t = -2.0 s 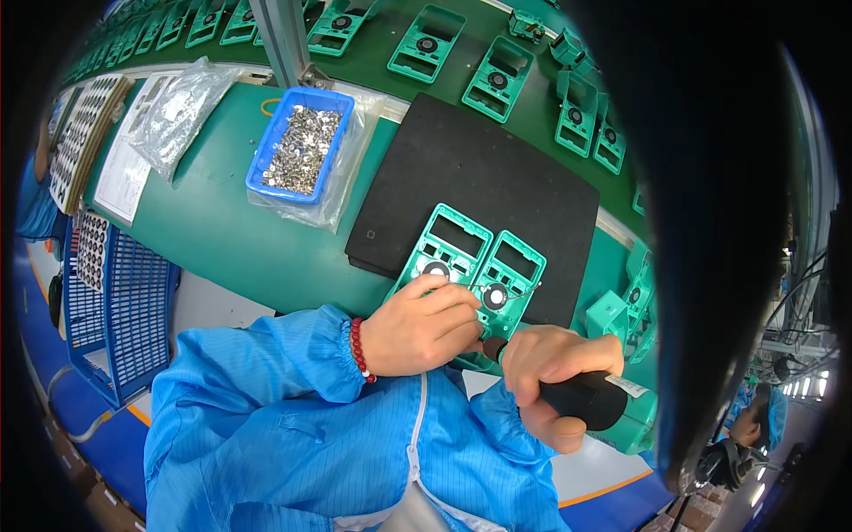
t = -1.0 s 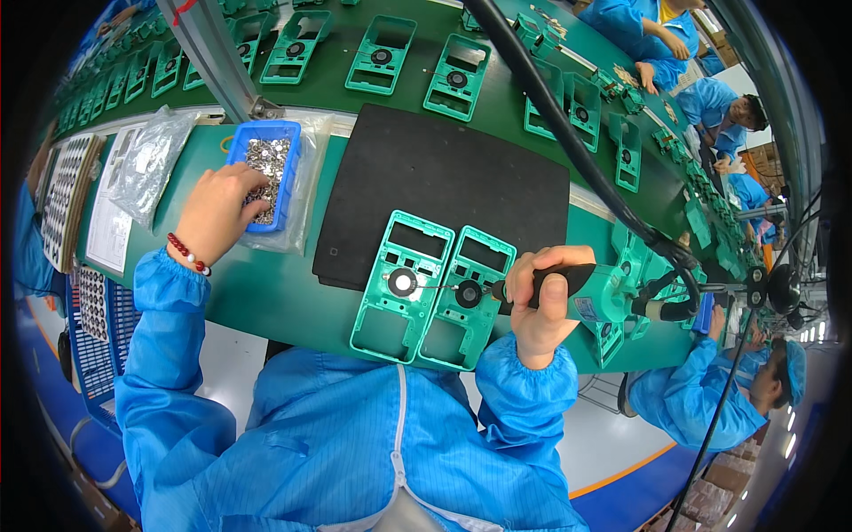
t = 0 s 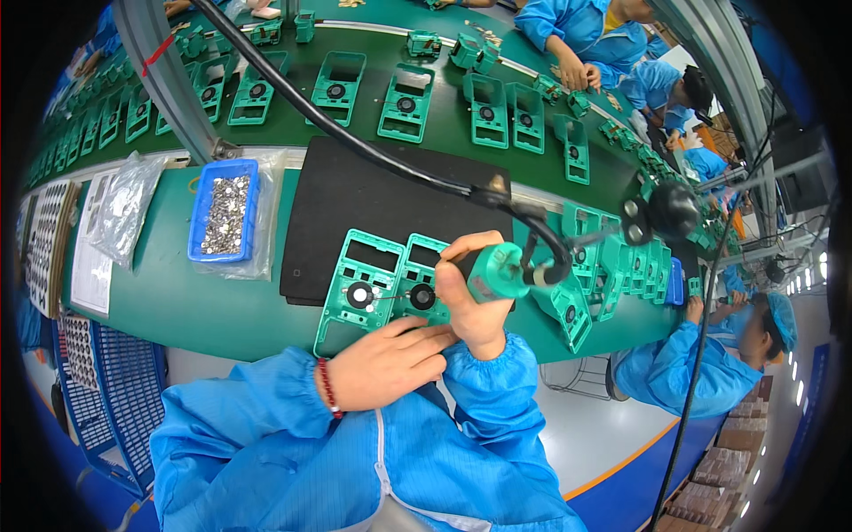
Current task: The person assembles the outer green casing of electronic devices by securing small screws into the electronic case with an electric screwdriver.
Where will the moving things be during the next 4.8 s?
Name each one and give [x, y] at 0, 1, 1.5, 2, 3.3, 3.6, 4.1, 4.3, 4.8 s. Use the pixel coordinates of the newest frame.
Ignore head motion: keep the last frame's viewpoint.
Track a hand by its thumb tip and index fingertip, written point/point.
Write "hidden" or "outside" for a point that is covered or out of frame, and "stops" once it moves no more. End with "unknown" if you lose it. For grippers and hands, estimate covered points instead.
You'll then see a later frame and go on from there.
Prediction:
green and black electric screwdriver: [487, 273] [484, 379] [501, 383] [468, 301] [542, 308] [651, 278] [637, 184] stops
green plastic casing with speaker: [359, 293] [359, 293] [356, 292] [353, 292] [338, 294] [319, 282] [217, 198] [237, 154] [432, 82]
green plastic casing with speaker: [423, 293] [419, 297] [419, 297] [419, 297] [409, 306] [402, 289] [284, 122] [294, 75] [493, 89]
green plastic casing with speaker: [406, 104] [406, 104] [406, 104] [406, 104] [406, 104] [406, 104] [406, 104] [448, 86] [566, 69]
green plastic casing with speaker: [486, 112] [486, 112] [486, 112] [486, 112] [486, 112] [486, 112] [512, 116] [477, 109] [578, 125]
left hand: [429, 374]/[434, 363] [421, 363]/[411, 346] [407, 365]/[405, 336] [378, 373]/[390, 359] [373, 376]/[351, 363] [354, 371]/[326, 351] [253, 252]/[228, 234] [273, 185]/[247, 173] [478, 139]/[460, 123]
right hand: [429, 271]/[448, 257] [496, 443]/[492, 350] [433, 434]/[439, 360] [483, 315]/[475, 282] [445, 298]/[468, 262] [662, 251]/[561, 176] [494, 117]/[516, 108] [453, 103]/[475, 104] [564, 121]/[577, 129]

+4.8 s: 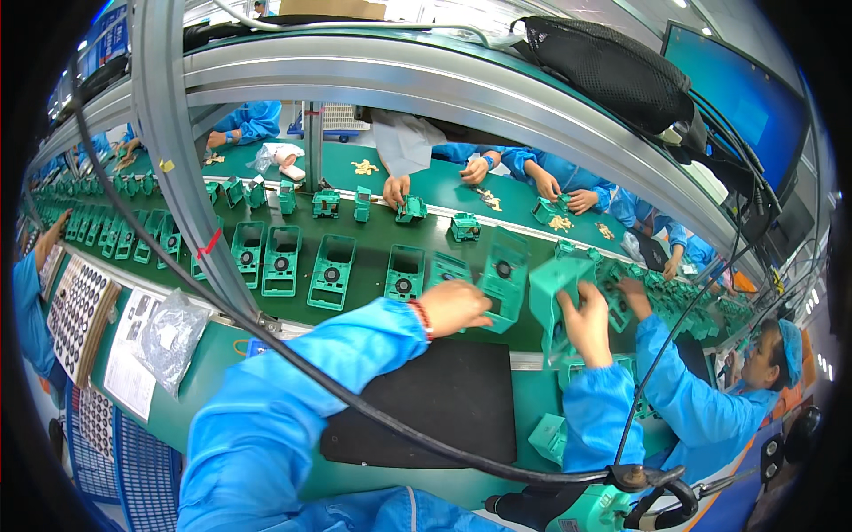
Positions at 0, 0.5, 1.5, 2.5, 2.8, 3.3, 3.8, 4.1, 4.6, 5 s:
green and black electric screwdriver: [566, 509] [566, 509] [566, 509] [631, 413] [596, 435] [528, 481] [521, 480] [503, 462] [484, 460] [473, 458]
green plastic casing with speaker: [450, 277] [470, 323] stops
green plastic casing with speaker: [502, 279] [517, 299] stops
green plastic casing with speaker: [552, 306] [493, 450] [345, 463] [357, 449] [350, 446] stops
green plastic casing with speaker: [575, 295] [488, 495] [401, 459] [382, 442] stops
left hand: [490, 326]/[475, 311] [446, 357]/[450, 342] [340, 445]/[353, 426] [347, 460]/[347, 453] [359, 471]/[363, 465] [364, 478]/[359, 458] [352, 475]/[355, 448] [281, 382]/[282, 371] [280, 369]/[275, 362] [290, 385]/[283, 384]
right hand: [562, 297]/[575, 301] [501, 481]/[494, 476] [418, 522]/[391, 512] [485, 475]/[544, 367] [438, 492]/[451, 406] [377, 515]/[383, 464] [372, 506]/[370, 466] [365, 468]/[381, 444] [352, 458]/[367, 439] [344, 454]/[362, 435]

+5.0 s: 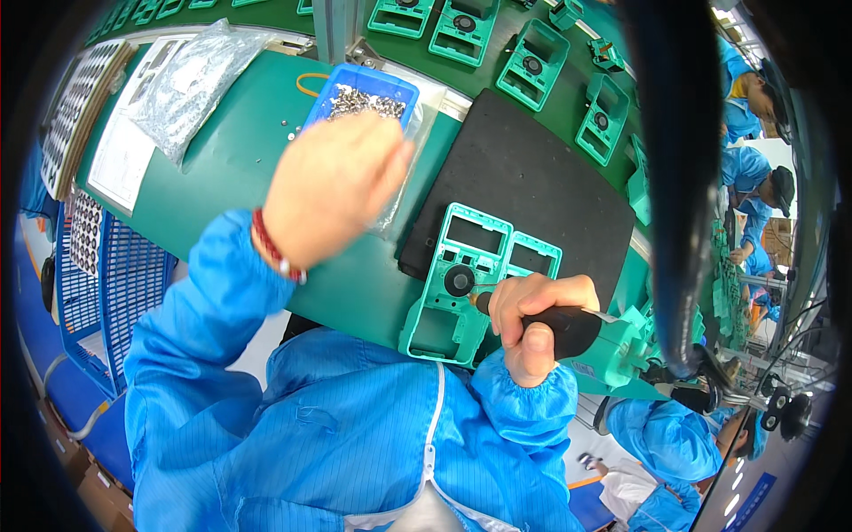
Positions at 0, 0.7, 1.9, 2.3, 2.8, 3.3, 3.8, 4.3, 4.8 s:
green and black electric screwdriver: [570, 332] [610, 416] [606, 346] [587, 306] [579, 293] [583, 326] [605, 415] [591, 422] [581, 405]
left hand: [402, 167]/[390, 164] [469, 342]/[467, 330] [393, 191]/[398, 159] [367, 148]/[355, 143] [422, 236]/[423, 220] [461, 342]/[472, 329] [460, 329]/[461, 319] [456, 335]/[463, 319] [453, 330]/[459, 309]
right hand: [533, 334]/[538, 293] [588, 451]/[593, 386] [593, 360]/[588, 298] [572, 301]/[565, 260] [533, 281]/[541, 255] [545, 318]/[552, 273] [591, 453]/[591, 373] [522, 451]/[577, 388] [525, 439]/[568, 361]

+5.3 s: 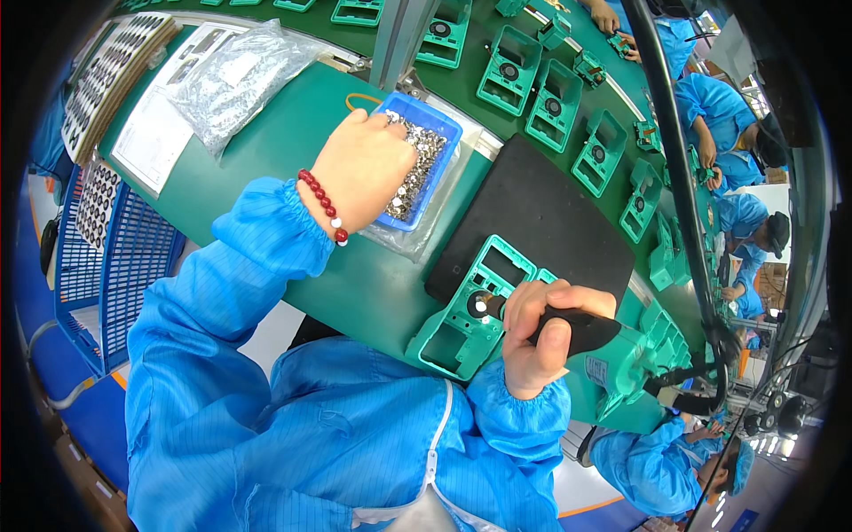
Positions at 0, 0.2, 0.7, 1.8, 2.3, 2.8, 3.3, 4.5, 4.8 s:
green and black electric screwdriver: [586, 338] [575, 328] [561, 327] [609, 417] [619, 420] [615, 405] [618, 400] [619, 394] [627, 374]
green plastic casing with speaker: [539, 290] [539, 290] [539, 290] [539, 290] [539, 290] [539, 290] [564, 346] [543, 323] [543, 323]
left hand: [387, 164]/[389, 166] [394, 164]/[394, 159] [460, 376]/[462, 363] [485, 357]/[486, 346] [478, 356]/[495, 346] [479, 352]/[502, 343] [493, 353]/[521, 335] [485, 352]/[519, 329] [415, 206]/[427, 187]
right hand: [559, 335]/[563, 293] [547, 327]/[548, 285] [507, 320]/[530, 292] [555, 423]/[592, 381] [546, 423]/[594, 388] [536, 412]/[591, 374] [599, 404]/[587, 355] [533, 400]/[590, 359] [604, 372]/[606, 331]

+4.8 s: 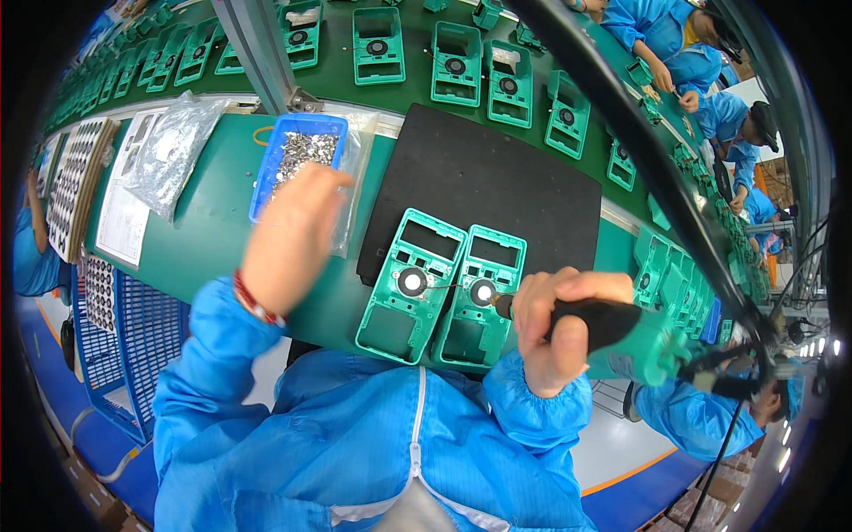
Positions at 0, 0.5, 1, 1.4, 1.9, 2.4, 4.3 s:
green and black electric screwdriver: [602, 329] [545, 292] [543, 292] [559, 308] [599, 384] [586, 391] [550, 275]
green plastic casing with speaker: [481, 295] [481, 295] [468, 290] [475, 282] [467, 287] [467, 287] [460, 283]
left hand: [342, 212]/[347, 190] [305, 184]/[299, 180] [441, 361]/[446, 350] [476, 353]/[493, 335] [463, 331]/[465, 318] [456, 340]/[459, 328] [467, 357]/[466, 341]
right hand: [561, 333]/[566, 283] [501, 291]/[514, 258] [481, 285]/[501, 257] [503, 305]/[523, 264] [581, 414]/[575, 342] [518, 419]/[557, 353] [487, 279]/[505, 256]

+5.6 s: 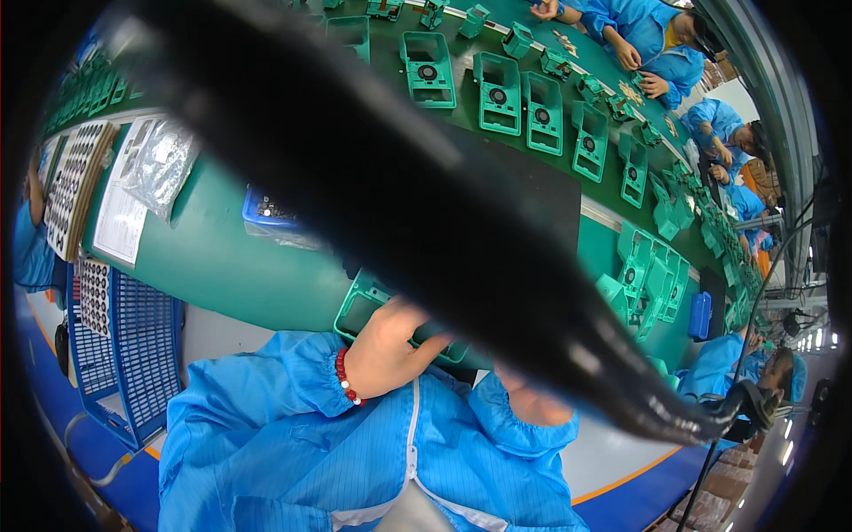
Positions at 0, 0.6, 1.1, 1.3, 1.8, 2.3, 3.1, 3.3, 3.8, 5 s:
green and black electric screwdriver: hidden [574, 376] [575, 372] [574, 372] [575, 369] [563, 317] [556, 302] [584, 331] [574, 346] [573, 349]
green plastic casing with speaker: [366, 303] [366, 303] [366, 303] [366, 303] [366, 303] [391, 269] stops
green plastic casing with speaker: [450, 346] [450, 346] [450, 346] [450, 346] [450, 346] [460, 282] stops
left hand: [446, 337]/[451, 320] [455, 337]/[461, 318] [455, 342]/[461, 320] [457, 343]/[460, 317] [457, 343]/[461, 320] [432, 348]/[430, 321] [425, 353]/[430, 318] [450, 334]/[459, 304] [460, 337]/[457, 324] [457, 345]/[470, 293]
right hand: [509, 404]/[550, 338] [501, 411]/[546, 338] [498, 408]/[542, 337] [497, 408]/[543, 336] [498, 411]/[543, 337] [531, 325]/[539, 284] [537, 306]/[539, 275] [585, 356]/[568, 301] [574, 391]/[557, 318] [541, 384]/[556, 314]

